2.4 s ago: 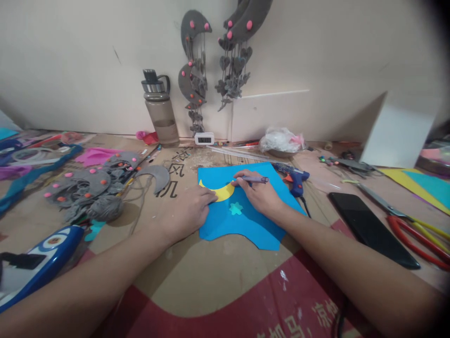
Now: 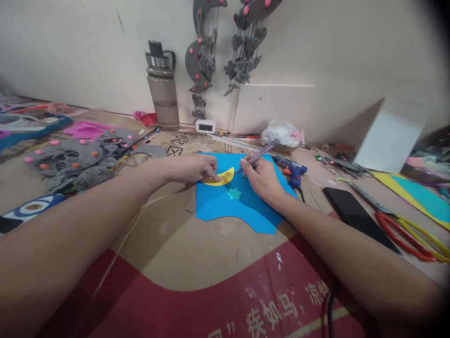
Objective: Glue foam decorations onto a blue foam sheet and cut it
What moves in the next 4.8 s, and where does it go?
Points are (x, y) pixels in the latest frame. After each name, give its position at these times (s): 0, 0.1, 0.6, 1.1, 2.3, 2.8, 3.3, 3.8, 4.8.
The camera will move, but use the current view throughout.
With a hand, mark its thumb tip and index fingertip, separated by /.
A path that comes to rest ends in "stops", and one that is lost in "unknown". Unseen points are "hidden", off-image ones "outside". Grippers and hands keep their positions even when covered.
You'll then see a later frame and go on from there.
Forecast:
purple pen: (258, 155) (257, 156) (254, 157) (253, 156) (251, 156) (250, 156) (247, 158) (245, 161) (253, 156)
right hand: (241, 159)/(240, 167) (240, 160)/(240, 169) (236, 165)/(237, 174) (236, 163)/(238, 172) (235, 164)/(238, 172) (232, 166)/(235, 176) (228, 170)/(233, 180) (222, 170)/(227, 179) (238, 160)/(239, 167)

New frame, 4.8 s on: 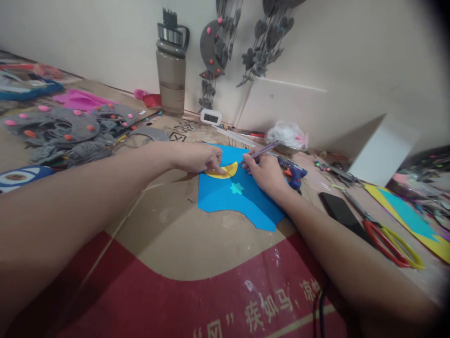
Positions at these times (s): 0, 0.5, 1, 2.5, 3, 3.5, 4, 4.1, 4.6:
yellow foam crescent moon: hidden hidden (226, 173) (225, 172) (226, 172) (226, 173) (223, 173) (222, 173) (217, 174)
purple pen: (260, 152) (259, 152) (258, 153) (258, 152) (257, 152) (254, 154) (250, 155) (249, 156) (245, 155)
right hand: (244, 155)/(244, 162) (243, 156)/(243, 164) (243, 157)/(244, 168) (242, 158)/(243, 167) (240, 159)/(242, 172) (237, 161)/(239, 173) (230, 163)/(234, 177) (229, 163)/(233, 177) (223, 164)/(227, 175)

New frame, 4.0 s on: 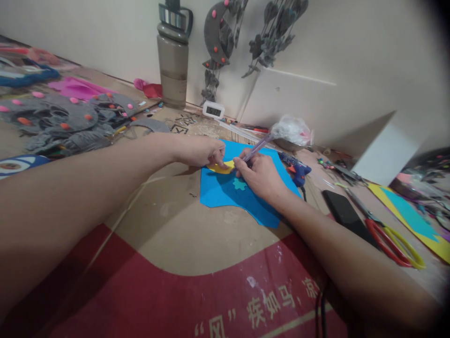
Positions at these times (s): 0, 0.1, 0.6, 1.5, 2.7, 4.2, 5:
yellow foam crescent moon: (226, 168) (225, 168) (219, 168) (213, 166) (209, 165) (227, 168) (218, 166)
purple pen: (255, 150) (253, 150) (249, 150) (238, 151) (232, 152) (283, 155) (287, 155)
left hand: (215, 165)/(219, 172) (212, 163)/(218, 172) (208, 162)/(211, 172) (208, 162)/(211, 170) (205, 158)/(214, 166) (213, 171)/(221, 163) (207, 169)/(208, 160)
right hand: (234, 158)/(237, 172) (232, 158)/(236, 172) (226, 159)/(230, 170) (216, 159)/(220, 171) (211, 158)/(214, 169) (264, 145)/(258, 155) (270, 143)/(262, 155)

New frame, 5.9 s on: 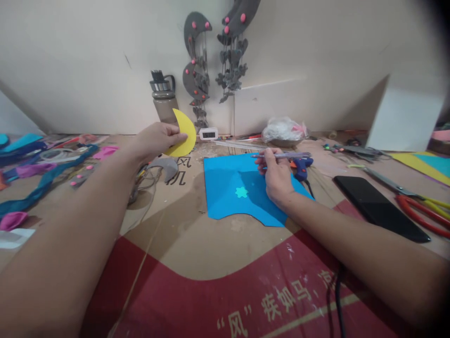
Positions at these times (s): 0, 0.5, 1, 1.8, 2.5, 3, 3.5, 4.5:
yellow foam crescent moon: (186, 136) (178, 139) (179, 140) (191, 141) (222, 181) (208, 182) (235, 176) (249, 190)
purple pen: (281, 156) (287, 156) (287, 156) (285, 156) (289, 158) (274, 199) (304, 157) (281, 186)
blue foam sheet: (248, 189) (248, 189) (248, 189) (248, 189) (248, 189) (232, 193) (230, 197) (230, 197)
left hand: (189, 141)/(188, 146) (179, 139)/(176, 141) (182, 142)/(177, 146) (190, 141)/(187, 146) (221, 179)/(214, 182) (205, 180)/(196, 180) (234, 171)/(234, 172) (242, 202)/(244, 198)
right hand: (267, 145)/(262, 156) (272, 145)/(267, 153) (272, 144)/(266, 153) (266, 148)/(264, 154) (263, 157)/(260, 161) (260, 197)/(254, 195) (288, 147)/(280, 149) (266, 178)/(261, 181)

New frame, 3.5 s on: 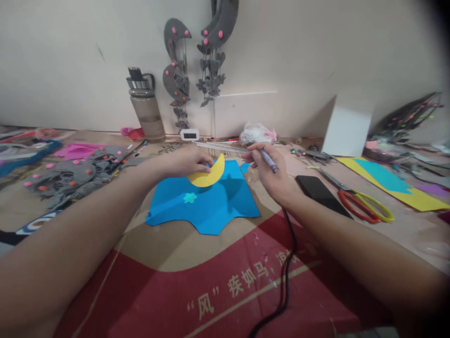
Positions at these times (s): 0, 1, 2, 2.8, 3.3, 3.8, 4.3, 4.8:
yellow foam crescent moon: (212, 176) (224, 188) (228, 184) stops
purple pen: (266, 159) (251, 184) (253, 179) (257, 172) (255, 176) (252, 176) (267, 168) (249, 177)
left hand: (210, 171)/(211, 172) (218, 199)/(220, 196) (223, 207)/(226, 192) (223, 208)/(225, 192) (224, 208)/(226, 192) (224, 206)/(226, 192) (224, 208)/(226, 193) (220, 196)/(224, 189)
right hand: (254, 150)/(249, 152) (238, 177)/(235, 180) (241, 171)/(240, 177) (246, 166)/(245, 171) (242, 169)/(240, 174) (239, 170)/(239, 177) (257, 159)/(252, 163) (238, 171)/(237, 178)

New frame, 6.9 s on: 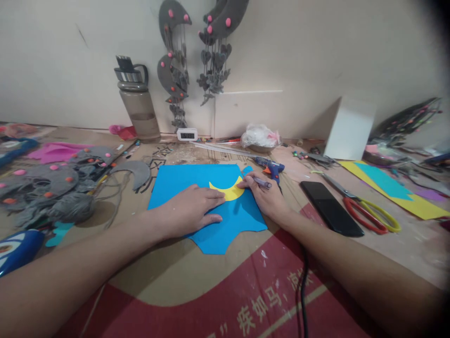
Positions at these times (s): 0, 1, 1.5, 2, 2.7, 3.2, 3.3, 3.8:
purple pen: (258, 182) (258, 182) (256, 181) (257, 181) (258, 179) (271, 178) (269, 177) (262, 178)
left hand: (222, 220)/(226, 203) (223, 218)/(226, 203) (224, 213)/(226, 204) (224, 214)/(227, 203) (228, 221)/(230, 198) (239, 219)/(236, 200) (239, 218)/(236, 201) (237, 215)/(236, 197)
right hand: (246, 176)/(243, 183) (246, 176)/(243, 184) (246, 176)/(242, 184) (247, 175)/(243, 183) (248, 174)/(244, 183) (261, 168)/(255, 173) (261, 168)/(255, 173) (254, 173)/(251, 177)

